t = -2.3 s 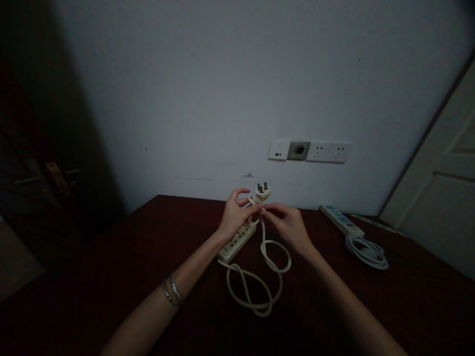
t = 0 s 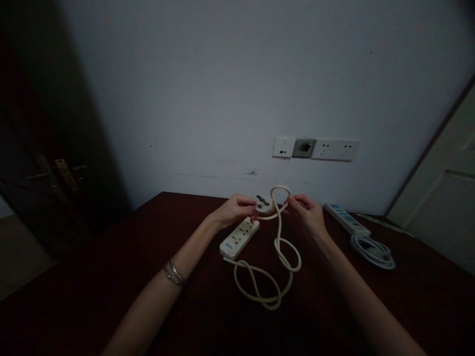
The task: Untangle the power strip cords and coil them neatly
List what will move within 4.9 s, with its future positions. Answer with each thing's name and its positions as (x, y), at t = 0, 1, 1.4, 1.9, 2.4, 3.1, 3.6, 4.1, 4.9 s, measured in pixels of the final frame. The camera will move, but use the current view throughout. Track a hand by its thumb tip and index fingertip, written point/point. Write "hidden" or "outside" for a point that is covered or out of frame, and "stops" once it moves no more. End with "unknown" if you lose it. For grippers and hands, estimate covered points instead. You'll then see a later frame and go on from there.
cream power strip with cord and plug: (276, 243) (264, 248) (269, 247) (268, 262) (262, 270) (276, 305) (256, 278) (245, 267) (262, 256)
left hand: (260, 211)/(261, 215) (253, 186)/(259, 190) (257, 195)/(268, 198) (267, 208)/(277, 226) (275, 232)/(258, 257) (322, 275)/(330, 281) (275, 214)/(277, 224) (286, 225)/(280, 236) (270, 237)/(268, 217)
right hand: (289, 198)/(290, 201) (260, 232)/(252, 209) (268, 204)/(265, 206) (316, 188)/(314, 186) (328, 171)/(335, 172) (294, 143)/(303, 150) (325, 138)/(317, 143) (304, 135)/(311, 137) (380, 70)/(387, 65)

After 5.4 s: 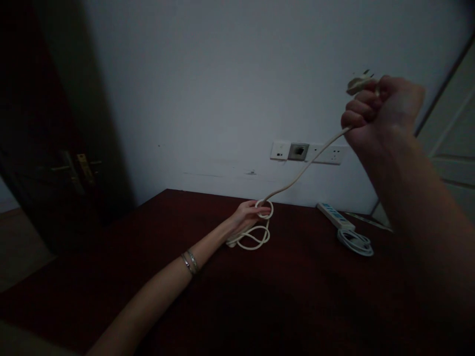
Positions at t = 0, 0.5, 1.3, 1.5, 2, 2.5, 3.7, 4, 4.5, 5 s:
cream power strip with cord and plug: (260, 227) (251, 214) (250, 220) (251, 220) (249, 222) (247, 225) (245, 227) (247, 224) (255, 232) (259, 235)
left hand: (262, 210)/(264, 206) (246, 190)/(249, 189) (246, 187)/(248, 187) (246, 187)/(248, 186) (246, 187)/(248, 185) (250, 188)/(252, 185) (250, 193)/(254, 198) (254, 197)/(257, 199) (269, 208)/(267, 216) (268, 216)/(274, 223)
right hand: (375, 90)/(376, 91) (363, 146)/(355, 151) (279, 190)/(277, 198) (278, 190)/(276, 198) (275, 187)/(272, 193) (261, 194)/(266, 188) (259, 199)/(268, 205) (260, 203)/(264, 208) (255, 198)/(259, 218) (282, 189)/(279, 188)

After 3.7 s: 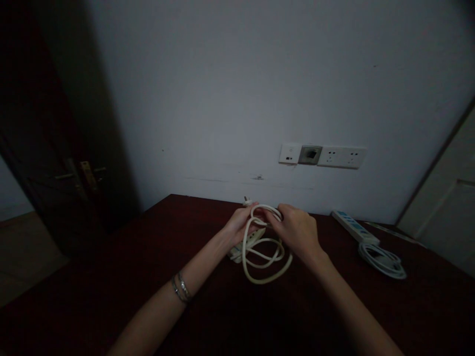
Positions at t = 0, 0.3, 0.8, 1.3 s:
cream power strip with cord and plug: (252, 244) (255, 241) (265, 253) (269, 254)
left hand: (258, 204)/(262, 210) (262, 209)/(265, 211) (280, 224)/(278, 233) (279, 232)/(286, 240)
right hand: (268, 212)/(279, 219) (271, 220)/(275, 224) (265, 212)/(268, 235) (295, 200)/(291, 199)

